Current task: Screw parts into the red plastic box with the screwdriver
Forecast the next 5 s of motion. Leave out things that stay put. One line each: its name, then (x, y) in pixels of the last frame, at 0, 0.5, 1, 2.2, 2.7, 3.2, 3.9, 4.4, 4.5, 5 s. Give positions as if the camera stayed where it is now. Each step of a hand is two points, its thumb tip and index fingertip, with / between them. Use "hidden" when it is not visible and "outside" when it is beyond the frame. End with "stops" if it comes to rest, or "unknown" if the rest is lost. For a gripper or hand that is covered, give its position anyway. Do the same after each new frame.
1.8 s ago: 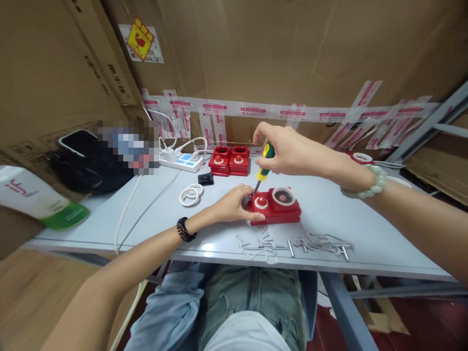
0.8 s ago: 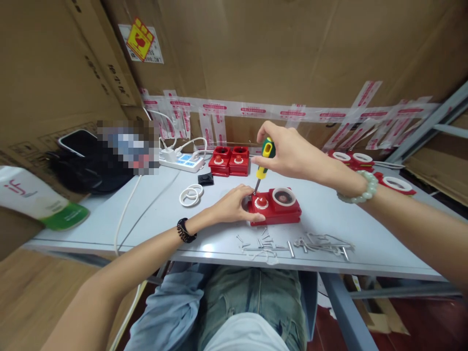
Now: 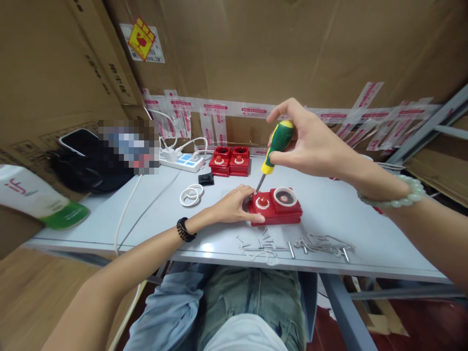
green and yellow screwdriver: (273, 156) (287, 154) (299, 154) (304, 166) (305, 166) (304, 166) (301, 166) (301, 167) (301, 167) (303, 163)
left hand: (266, 221)/(260, 201) (258, 193)/(258, 194) (259, 186)/(252, 190) (250, 241)/(256, 246) (269, 263)/(266, 227) (269, 251)/(269, 235) (268, 252)/(270, 242) (271, 248)/(272, 239) (271, 245)/(273, 240) (257, 217)/(258, 213)
right hand: (274, 157)/(270, 126) (285, 157)/(284, 122) (293, 154)/(303, 116) (299, 162)/(317, 140) (298, 162)/(318, 140) (298, 163)/(317, 141) (295, 165)/(314, 143) (293, 166)/(313, 143) (293, 167)/(314, 143) (292, 160)/(307, 143)

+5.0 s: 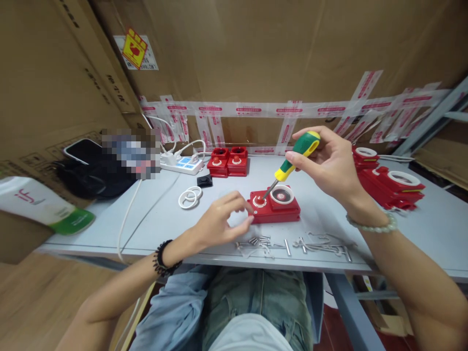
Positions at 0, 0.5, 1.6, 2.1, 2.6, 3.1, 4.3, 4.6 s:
green and yellow screwdriver: (292, 161) (264, 166) (253, 181) (255, 185) (253, 184) (260, 183) (262, 188) (261, 184)
left hand: (251, 217)/(252, 213) (266, 222)/(262, 199) (269, 220)/(266, 200) stops
right hand: (281, 158)/(296, 140) (251, 163)/(259, 151) (242, 166)/(251, 169) (249, 182)/(257, 179) (250, 185)/(251, 180) (258, 183)/(248, 172) (250, 176)/(252, 158) (258, 187)/(251, 177)

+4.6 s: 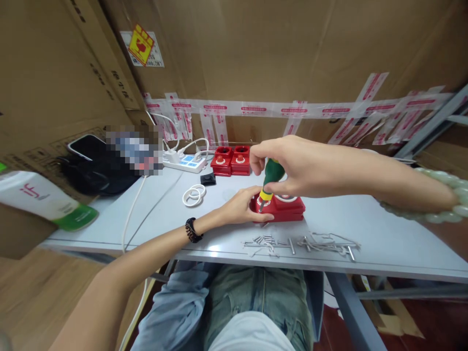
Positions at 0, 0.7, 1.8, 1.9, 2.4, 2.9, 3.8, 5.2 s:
green and yellow screwdriver: (270, 182) (271, 182) (268, 172) (269, 173) (272, 171) (293, 159) (299, 177) (300, 179)
left hand: (274, 218)/(270, 199) (275, 219)/(271, 199) (274, 218)/(272, 198) (274, 218)/(272, 198) (275, 218)/(270, 200) (272, 222)/(271, 186) (278, 240)/(272, 236) (268, 235)/(278, 236)
right hand: (267, 186)/(259, 176) (261, 175)/(255, 159) (264, 175)/(265, 158) (266, 178)/(261, 157) (268, 184)/(264, 149) (285, 166)/(299, 124) (284, 205)/(285, 175) (287, 208)/(284, 175)

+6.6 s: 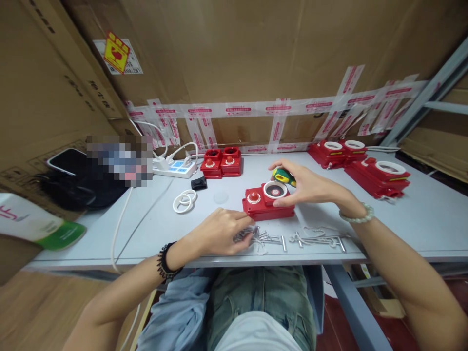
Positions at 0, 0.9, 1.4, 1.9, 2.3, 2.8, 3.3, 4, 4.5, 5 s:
green and yellow screwdriver: (284, 176) (283, 176) (284, 176) (291, 172) (324, 151) (322, 152) (317, 153) (314, 155) (300, 166) (312, 168)
red plastic box cover: (268, 200) (268, 200) (268, 199) (268, 190) (288, 150) (286, 152) (283, 156) (280, 158) (264, 174) (257, 170)
white plastic ring: (275, 190) (275, 190) (275, 190) (277, 181) (304, 143) (302, 145) (298, 149) (295, 151) (279, 167) (267, 154)
black square insert: hidden hidden hidden hidden (276, 193) (255, 177) (212, 191) (195, 181) stops
left hand: (250, 234)/(252, 230) (259, 246)/(261, 238) (254, 224)/(258, 215) (260, 210)/(251, 170) (278, 202)/(276, 179) (263, 186)/(261, 171) (220, 197)/(220, 187) (199, 186)/(201, 176) (224, 175)/(222, 160) (261, 174)/(249, 146)
right hand: (274, 205)/(271, 173) (274, 205)/(270, 172) (277, 209)/(270, 173) (278, 199)/(275, 169) (296, 156)/(308, 137) (294, 157)/(307, 139) (290, 160)/(303, 142) (288, 162)/(299, 145) (274, 183)/(283, 155) (278, 183)/(295, 138)

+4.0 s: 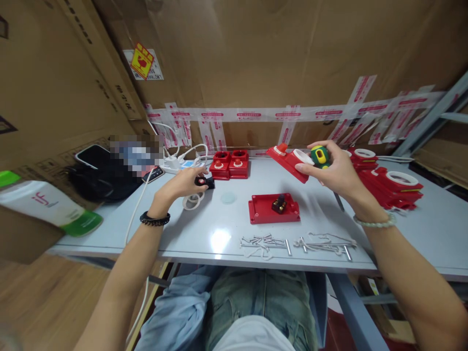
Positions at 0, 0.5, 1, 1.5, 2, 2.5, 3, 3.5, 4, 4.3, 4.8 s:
green and yellow screwdriver: (322, 162) (307, 171) (320, 173) (306, 212) (305, 201) (305, 190) (303, 188) (302, 192) (303, 191) (296, 197) (294, 206)
red plastic box cover: (288, 163) (272, 177) (266, 172) (298, 174) (300, 200) (283, 181) (282, 181) (281, 184) (282, 182) (275, 190) (272, 196)
white plastic ring: (303, 157) (287, 171) (279, 157) (297, 157) (282, 184) (271, 176) (269, 178) (266, 183) (267, 187) (260, 189) (250, 193)
left hand: (208, 186)/(210, 176) (234, 176)/(232, 162) (270, 176)/(260, 150) (287, 183)/(280, 150) (288, 211)/(288, 171) (266, 182)/(275, 166) (261, 176)/(268, 166) (266, 181)/(269, 175) (266, 204)/(271, 175) (266, 192)/(265, 182) (252, 171)/(248, 208)
right hand: (296, 167)/(308, 151) (281, 187)/(291, 160) (286, 186)/(304, 144) (287, 186)/(296, 164) (298, 179)/(284, 195) (273, 203)/(286, 162) (272, 203)/(286, 164) (270, 211)/(281, 169) (271, 209)/(280, 167) (268, 215)/(275, 172) (269, 204)/(264, 184)

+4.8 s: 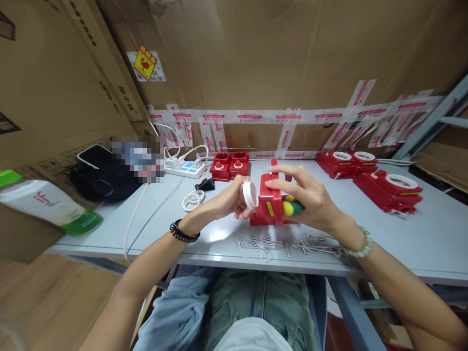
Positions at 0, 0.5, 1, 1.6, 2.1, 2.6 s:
green and yellow screwdriver: (293, 208) (298, 192) (298, 192) (297, 194) (308, 187) (312, 179)
red plastic box cover: (271, 198) (281, 184) (281, 183) (280, 184) (291, 172) (279, 184)
white plastic ring: (250, 195) (200, 194) (197, 193) (187, 196) stops
clear round disc: hidden (228, 200) (228, 200) (229, 201) (220, 201) (206, 203)
left hand: (252, 173)/(248, 209) (204, 201)/(203, 189) (196, 198)/(200, 189) (236, 202)/(240, 199) (234, 202)/(238, 191) (278, 209)/(273, 170)
right hand: (269, 206)/(264, 186) (276, 197)/(279, 163) (278, 198)/(280, 164) (277, 199)/(280, 164) (279, 191)/(292, 157) (289, 182)/(302, 149)

